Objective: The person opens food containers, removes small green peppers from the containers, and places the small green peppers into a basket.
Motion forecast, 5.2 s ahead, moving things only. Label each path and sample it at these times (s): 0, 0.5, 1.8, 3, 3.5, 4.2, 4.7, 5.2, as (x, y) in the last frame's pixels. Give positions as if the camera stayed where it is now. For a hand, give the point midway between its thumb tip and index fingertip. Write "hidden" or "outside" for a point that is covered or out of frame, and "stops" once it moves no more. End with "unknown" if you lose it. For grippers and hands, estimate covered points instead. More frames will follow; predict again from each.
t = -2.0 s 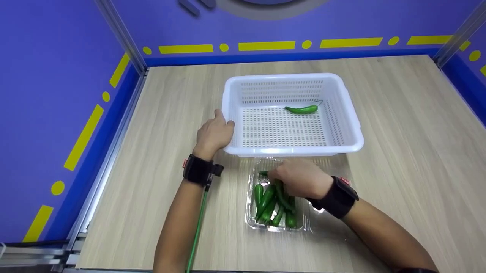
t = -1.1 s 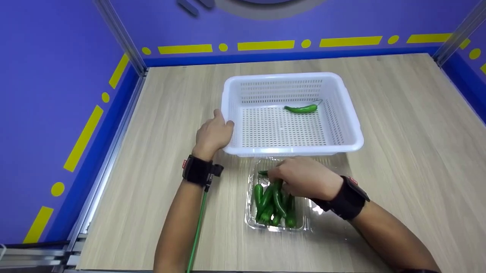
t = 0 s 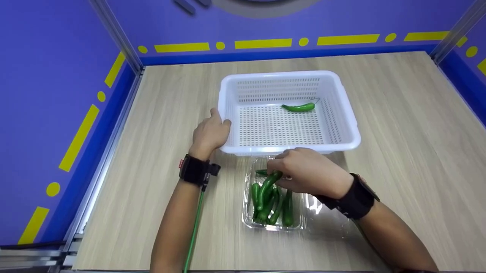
curved green pepper: (265, 188) (261, 179) (270, 150) (285, 131) (292, 123) (302, 113) (310, 104) (312, 102)
right hand: (277, 181) (275, 178) (283, 150) (296, 134) (304, 128) (316, 120) (324, 112) (325, 111)

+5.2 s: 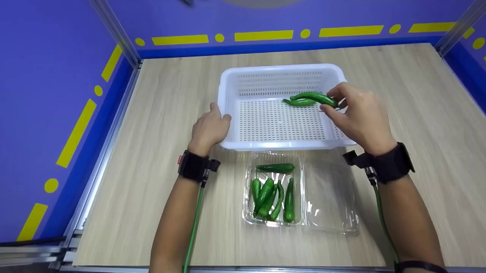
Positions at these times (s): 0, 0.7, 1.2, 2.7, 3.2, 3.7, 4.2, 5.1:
curved green pepper: (314, 96) (312, 94) (315, 93) (302, 94) (301, 96) stops
right hand: (327, 105) (327, 102) (330, 100) (316, 99) (315, 100) stops

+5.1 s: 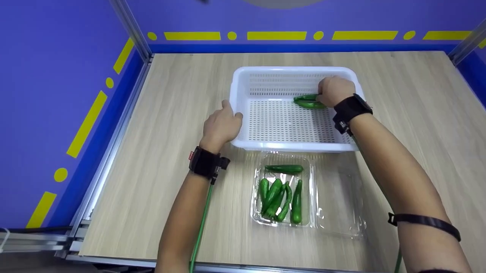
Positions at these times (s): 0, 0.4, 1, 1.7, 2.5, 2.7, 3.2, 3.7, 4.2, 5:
right hand: (323, 102) (323, 104) (324, 101) (325, 86) (325, 93) (326, 94) (327, 98) (328, 101) (327, 106) (314, 134)

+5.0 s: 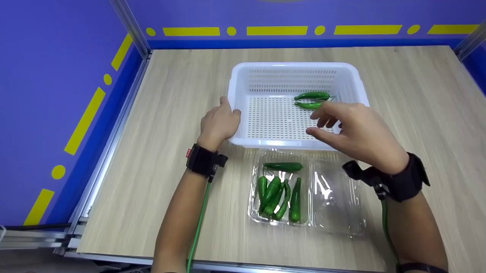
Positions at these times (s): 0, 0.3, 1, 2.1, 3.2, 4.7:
thick green pepper: (271, 190) (271, 190) (271, 190) (271, 191) (271, 190) (268, 175)
right hand: (313, 131) (309, 139) (284, 178) (275, 193) (279, 186) (277, 175)

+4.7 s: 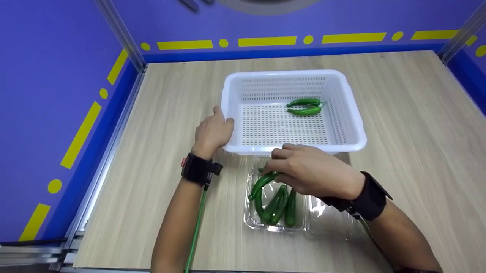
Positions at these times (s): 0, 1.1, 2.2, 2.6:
thick green pepper: (264, 180) (272, 165) (304, 115) (310, 108)
right hand: (271, 180) (282, 167) (314, 122) (319, 114)

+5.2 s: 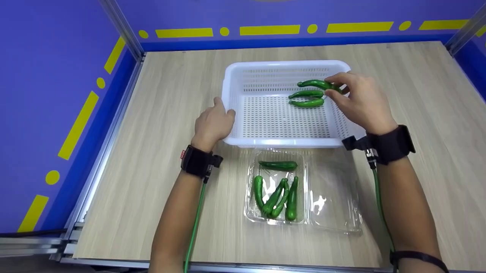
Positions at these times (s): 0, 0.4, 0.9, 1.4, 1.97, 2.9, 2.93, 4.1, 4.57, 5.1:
thick green pepper: (319, 83) (314, 85) (310, 88) (306, 100) (305, 108) stops
right hand: (328, 90) (321, 91) (318, 92) (315, 105) (321, 112) (320, 108) (320, 108) (311, 92) (313, 92) (307, 108)

